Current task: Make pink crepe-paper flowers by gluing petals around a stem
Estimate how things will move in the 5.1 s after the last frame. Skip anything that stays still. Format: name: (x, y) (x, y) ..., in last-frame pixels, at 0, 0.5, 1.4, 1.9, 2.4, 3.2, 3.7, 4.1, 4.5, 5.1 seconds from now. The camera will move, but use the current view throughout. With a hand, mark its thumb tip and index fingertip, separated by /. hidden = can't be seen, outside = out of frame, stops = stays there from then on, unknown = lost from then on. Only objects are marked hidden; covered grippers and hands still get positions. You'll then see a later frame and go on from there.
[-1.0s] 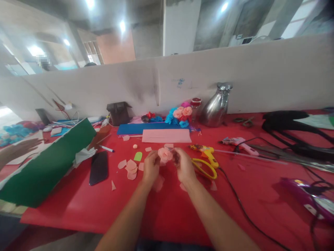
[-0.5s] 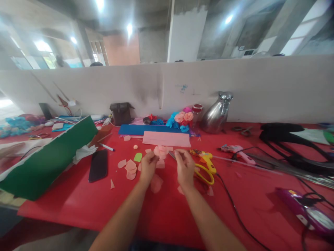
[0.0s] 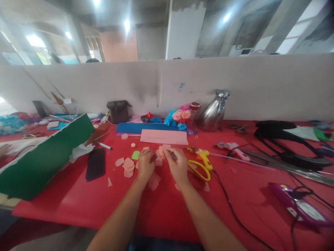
left hand: (154, 156)/(157, 158) (157, 156)/(159, 155) (158, 157)/(161, 153) (155, 155)/(159, 151) (155, 156)/(158, 154) (152, 153)/(156, 154) (154, 155)/(157, 157) (156, 157)/(159, 157) (158, 157)/(161, 155) (160, 158)/(163, 154)

